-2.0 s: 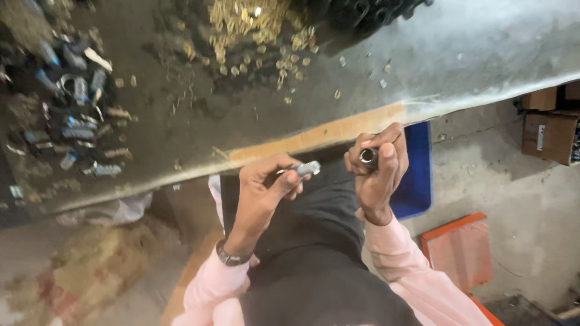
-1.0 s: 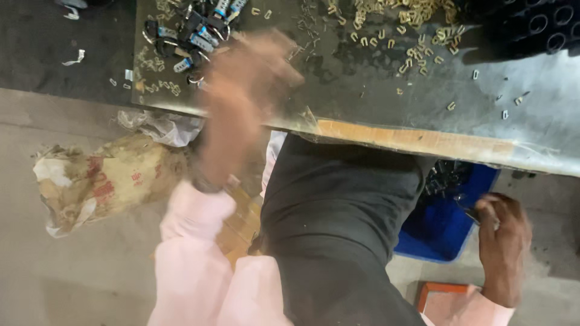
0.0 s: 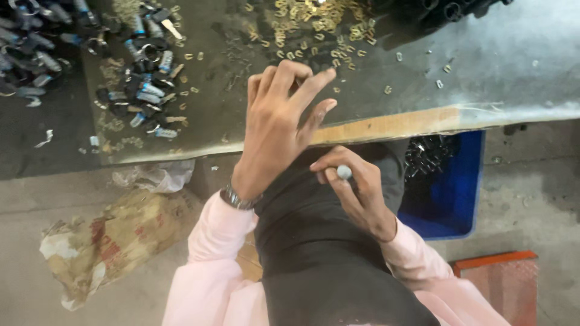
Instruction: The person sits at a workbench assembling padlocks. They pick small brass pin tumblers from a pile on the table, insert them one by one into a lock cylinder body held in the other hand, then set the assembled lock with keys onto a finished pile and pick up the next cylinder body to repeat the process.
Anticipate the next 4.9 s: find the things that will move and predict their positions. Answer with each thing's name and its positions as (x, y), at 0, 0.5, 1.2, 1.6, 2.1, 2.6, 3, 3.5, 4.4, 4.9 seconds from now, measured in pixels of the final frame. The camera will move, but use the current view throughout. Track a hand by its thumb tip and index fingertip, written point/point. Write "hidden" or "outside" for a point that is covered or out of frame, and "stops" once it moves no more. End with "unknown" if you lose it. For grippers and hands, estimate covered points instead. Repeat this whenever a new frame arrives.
silver lock cylinder with keys: (344, 172) (378, 159) (363, 155) (360, 143) (360, 151) (346, 158) (351, 165) (318, 170) (348, 165) (350, 169)
black tubular lock housing: hidden outside outside outside outside outside outside outside (410, 148) (374, 171)
left hand: (338, 108)/(333, 71) (320, 154)/(320, 138) (310, 136)/(308, 128) (308, 142)/(307, 132) (327, 156)/(327, 147) (333, 159)/(329, 150) (341, 168)/(342, 153) (325, 174)/(319, 159) (335, 171)/(343, 170) (338, 171)/(339, 171)
right hand: (330, 170)/(324, 168) (379, 168)/(367, 161) (363, 159)/(359, 154) (362, 152)/(357, 144) (361, 159)/(362, 150) (350, 168)/(352, 161) (346, 174)/(355, 167) (442, 41)/(475, 32) (412, 157)/(414, 138) (391, 164)/(383, 162)

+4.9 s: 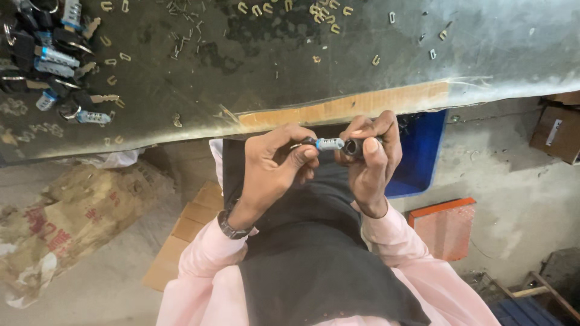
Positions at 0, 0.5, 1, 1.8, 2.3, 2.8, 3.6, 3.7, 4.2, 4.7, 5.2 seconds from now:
black tubular lock housing: (355, 148) (346, 164) (435, 153) hidden hidden hidden hidden hidden hidden hidden hidden
silver lock cylinder with keys: hidden hidden hidden (83, 27) (357, 139) (349, 149) (320, 143) (319, 144) (331, 148) (322, 141) (320, 144)
left hand: (315, 147)/(316, 146) (322, 168)/(330, 168) (183, 119)/(172, 102) (95, 42)/(70, 22) (245, 75)/(249, 43) (210, 70)/(226, 33) (263, 150)/(253, 146) (274, 149)/(268, 142) (291, 145)/(296, 139) (286, 137)/(283, 128) (311, 147)/(307, 139)
right hand: (375, 140)/(365, 135) (347, 144)/(352, 159) (449, 145)/(436, 150) (289, 161)/(283, 153) (345, 139)/(321, 133) (339, 152)/(321, 152) (314, 152)/(319, 138) (314, 153)/(319, 140) (330, 158)/(331, 142) (321, 151)/(325, 139) (322, 157)/(324, 141)

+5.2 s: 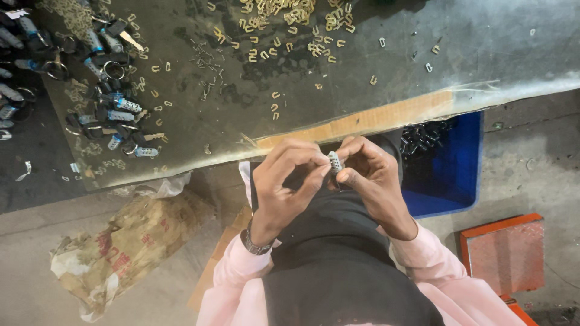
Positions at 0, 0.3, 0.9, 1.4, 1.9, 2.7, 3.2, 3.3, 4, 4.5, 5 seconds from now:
silver lock cylinder with keys: (334, 162) (333, 162) (336, 164) (312, 181) (300, 154) (331, 159) (368, 161) (374, 169) hidden hidden hidden
black tubular lock housing: hidden hidden hidden hidden outside (411, 145) (389, 160) (391, 168) (382, 175) hidden hidden
silver lock cylinder with keys: (129, 105) (129, 105) (129, 105) (129, 105) (129, 105) (129, 105) (129, 105) (129, 105) (129, 105) (129, 105) (269, 126)
left hand: (324, 165)/(319, 157) (324, 164)/(318, 155) (331, 168)/(331, 152) (317, 187)/(313, 169) (304, 160)/(311, 144) (320, 165)/(327, 169) (353, 167)/(351, 160) (354, 180)/(358, 169) (366, 189)/(366, 174) (96, 114)/(100, 84) (244, 137)/(237, 127)
right hand: (337, 173)/(339, 159) (335, 173)/(337, 160) (333, 178)/(344, 167) outside outside (445, 121)/(421, 127) (404, 134)/(396, 149) (397, 142)/(394, 158) (398, 149)/(395, 168) (445, 150)/(452, 141) (316, 158)/(311, 135)

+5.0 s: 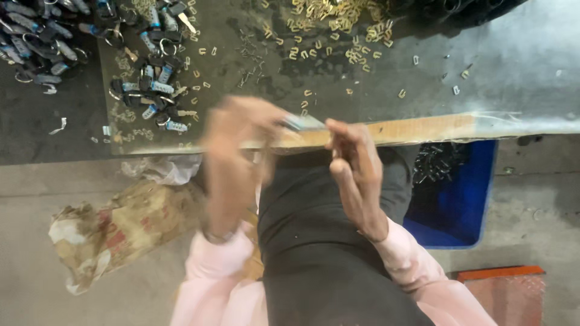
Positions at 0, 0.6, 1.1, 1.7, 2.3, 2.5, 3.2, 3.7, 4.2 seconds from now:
silver lock cylinder with keys: (301, 122) (384, 173) (373, 145) (368, 135) (361, 129) (357, 132) (353, 151) (349, 180) (322, 158)
left hand: (276, 128)/(272, 118) (312, 156)/(306, 143) (326, 125)/(328, 113) (323, 125)/(325, 121) (329, 130)/(329, 121) (328, 138)/(327, 130) (344, 148)/(342, 140) (349, 180)/(349, 163) (330, 164)/(326, 151)
right hand: (340, 159)/(336, 138) (372, 167)/(369, 163) (370, 150)/(349, 143) (375, 141)/(365, 136) (363, 138)/(358, 124) (361, 146)/(357, 136) (357, 162)/(358, 153) (357, 189)/(361, 174) (503, 11)/outside

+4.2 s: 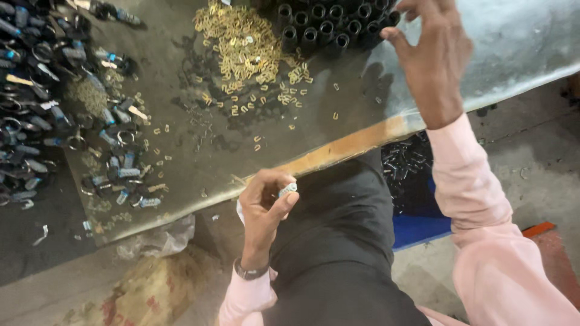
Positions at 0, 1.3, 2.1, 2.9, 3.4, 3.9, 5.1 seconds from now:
silver lock cylinder with keys: (288, 189) (291, 193) (338, 187) hidden hidden hidden hidden
black tubular lock housing: (390, 22) (347, 165) (355, 184) (463, 164) (416, 161) hidden hidden
left hand: (295, 193)/(289, 183) (286, 200)/(294, 197) (323, 193)/(323, 185) (103, 176)/(95, 148) (110, 153)/(108, 125) (151, 101)/(119, 97) (279, 187)/(258, 161)
right hand: (386, 32)/(407, 11) (340, 177)/(342, 156) (360, 170)/(357, 178) (455, 156)/(456, 153) (412, 156)/(409, 149) (349, 228)/(342, 208) (307, 192)/(309, 195)

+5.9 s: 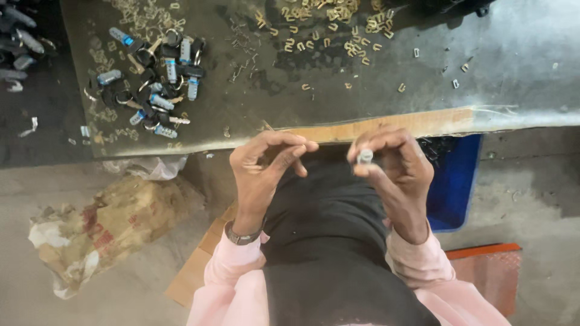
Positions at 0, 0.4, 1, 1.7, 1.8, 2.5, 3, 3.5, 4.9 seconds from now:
silver lock cylinder with keys: (365, 158) (344, 157) (345, 154) (349, 170) (341, 164) (326, 136) (327, 141) (332, 143) (355, 151)
black tubular lock housing: hidden hidden hidden hidden hidden (518, 32) (429, 123) (416, 128) (393, 154)
left hand: (301, 148)/(299, 139) (325, 159)/(322, 150) (336, 158)/(337, 149) (347, 176)/(348, 158) (346, 170)/(343, 154) (315, 139)/(329, 118) (323, 147)/(330, 149) (326, 150)/(333, 148) (345, 153)/(345, 151)
right hand: (350, 163)/(364, 149) (346, 167)/(350, 156) (344, 168)/(352, 156) (369, 168)/(379, 155) (427, 106)/(440, 95) (512, 41)/(531, 29) (463, 120)/(435, 117) (442, 111)/(420, 121) (417, 132)/(392, 147)

